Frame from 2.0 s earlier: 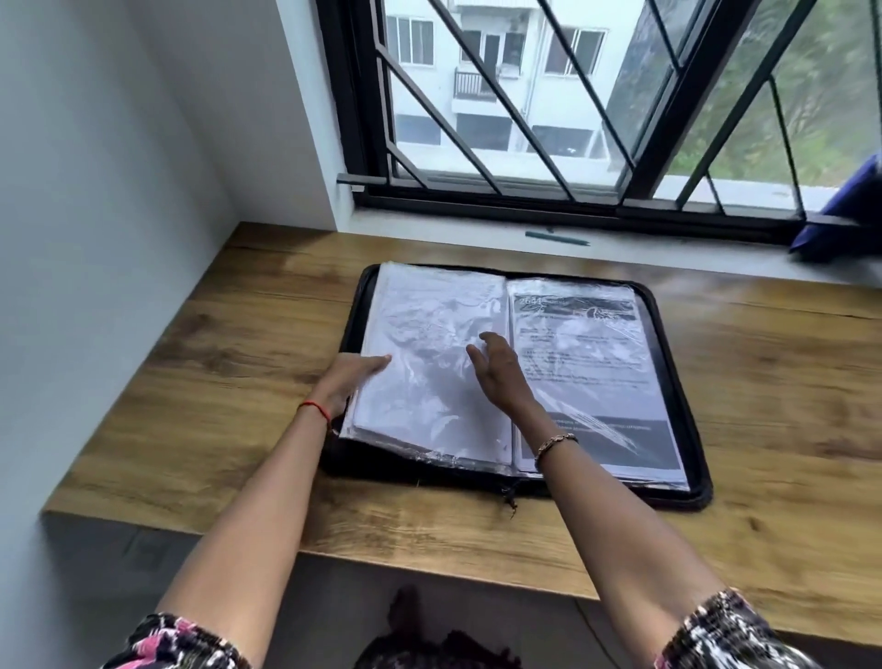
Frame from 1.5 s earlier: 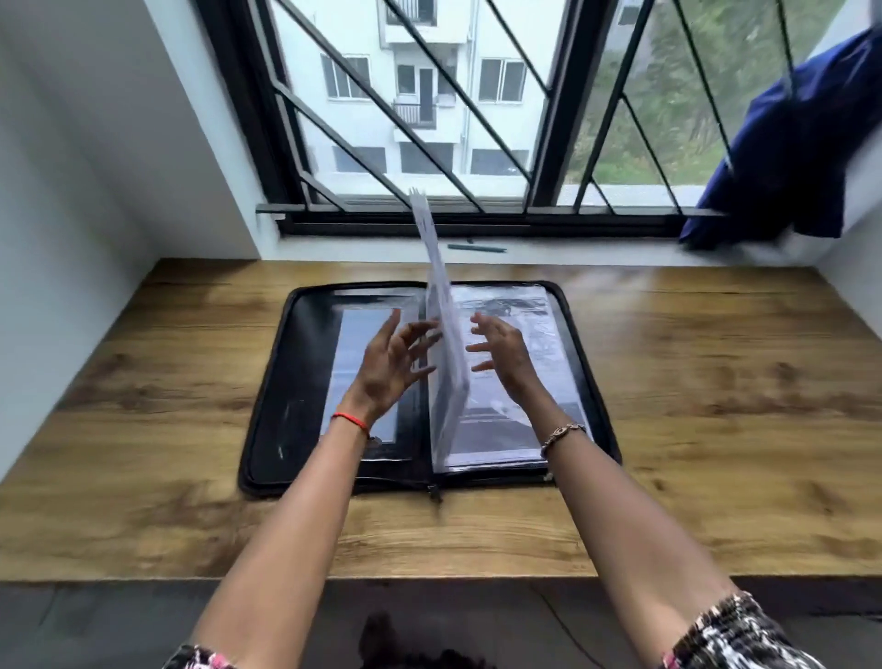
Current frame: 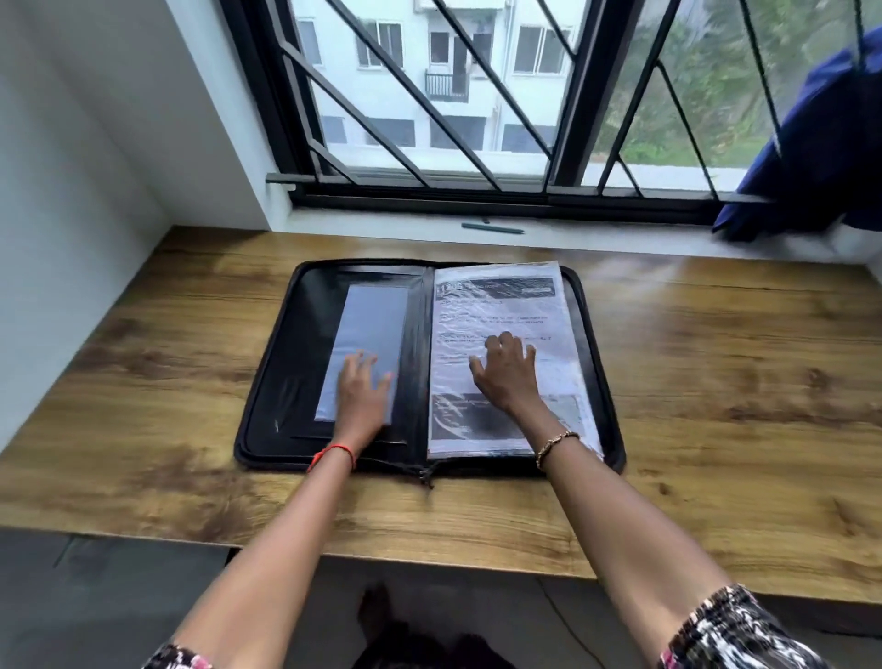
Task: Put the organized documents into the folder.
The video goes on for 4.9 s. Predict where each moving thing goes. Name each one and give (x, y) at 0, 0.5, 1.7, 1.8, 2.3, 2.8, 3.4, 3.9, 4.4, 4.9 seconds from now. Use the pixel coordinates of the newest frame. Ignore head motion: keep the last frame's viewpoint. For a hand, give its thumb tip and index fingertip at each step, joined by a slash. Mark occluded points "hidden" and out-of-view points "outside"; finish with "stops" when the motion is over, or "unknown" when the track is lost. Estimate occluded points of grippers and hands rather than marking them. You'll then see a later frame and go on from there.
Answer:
black zippered document folder: (427, 367) (422, 371) (541, 354) (540, 356) (525, 361) (525, 365) (531, 370) (531, 368) (536, 367) (540, 368)
stack of documents in plastic sleeves: (507, 359) (611, 486) (611, 486) (611, 486) hidden hidden hidden hidden hidden hidden
left hand: (385, 375)/(372, 360) (260, 391)/(246, 386) (535, 388)/(535, 353) (539, 411)/(537, 371) (548, 438)/(537, 393) (528, 426)/(525, 386) (491, 411)/(501, 381) (492, 414)/(502, 384) (497, 420)/(499, 387) (494, 423)/(498, 391)
right hand: (474, 355)/(490, 341) (374, 369)/(387, 352) (626, 311)/(581, 315) (605, 346)/(595, 333) (596, 394)/(614, 383) (597, 404)/(607, 397) (458, 486)/(454, 493) (451, 471)/(446, 486) (446, 473)/(451, 484) (488, 480)/(498, 471)

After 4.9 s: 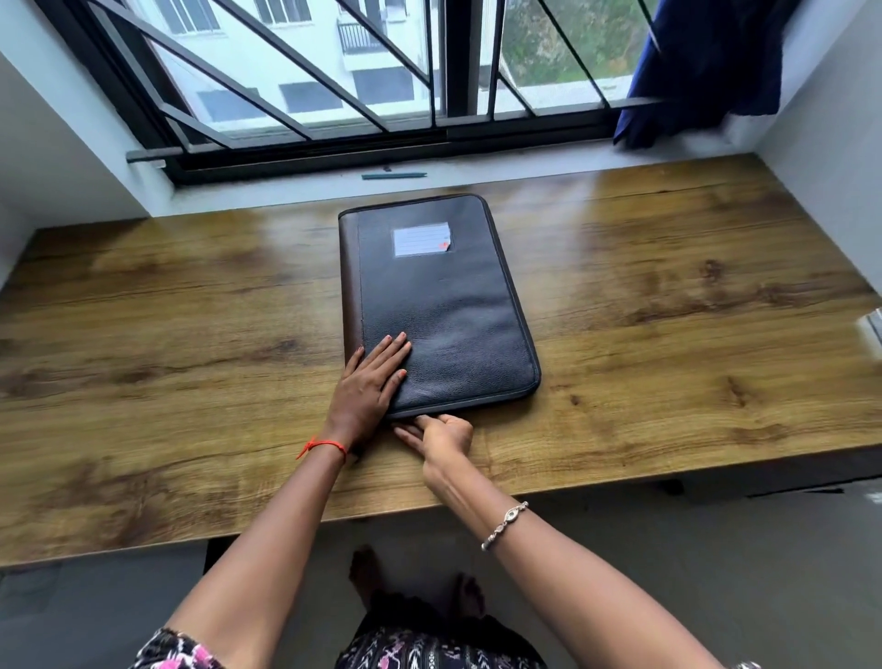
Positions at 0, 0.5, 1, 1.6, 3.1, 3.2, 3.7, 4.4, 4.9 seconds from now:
left hand: (404, 370)/(408, 338) (403, 368)/(407, 351) (430, 355)/(406, 346) (526, 356)/(515, 314) (489, 250)/(474, 219) (486, 249)/(468, 216) (487, 255)/(466, 227) (467, 250)/(448, 223) (453, 249)/(430, 210)
right hand: (413, 426)/(419, 415) (467, 412)/(473, 397) (524, 395)/(519, 383) (535, 346)/(532, 342) (492, 224)/(488, 222) (489, 221)/(486, 219) (478, 199)/(475, 199) (455, 200)/(448, 209) (416, 205)/(414, 213)

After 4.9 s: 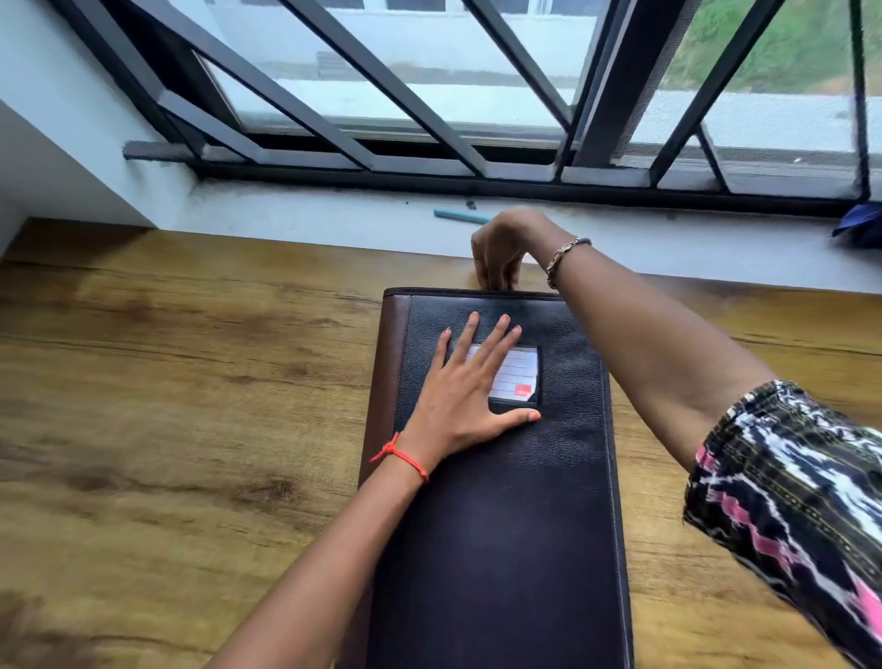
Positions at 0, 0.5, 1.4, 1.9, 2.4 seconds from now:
black zippered document folder: (493, 480) (492, 480) (488, 483) (484, 494) (485, 505)
left hand: (538, 411)/(517, 323) (487, 404)/(457, 329) (487, 406)/(457, 328) (486, 544)/(455, 458) (483, 593)/(446, 489)
right hand: (499, 284)/(493, 288) (425, 285)/(413, 289) (425, 269)/(427, 262) (492, 483)/(542, 426) (499, 534)/(555, 474)

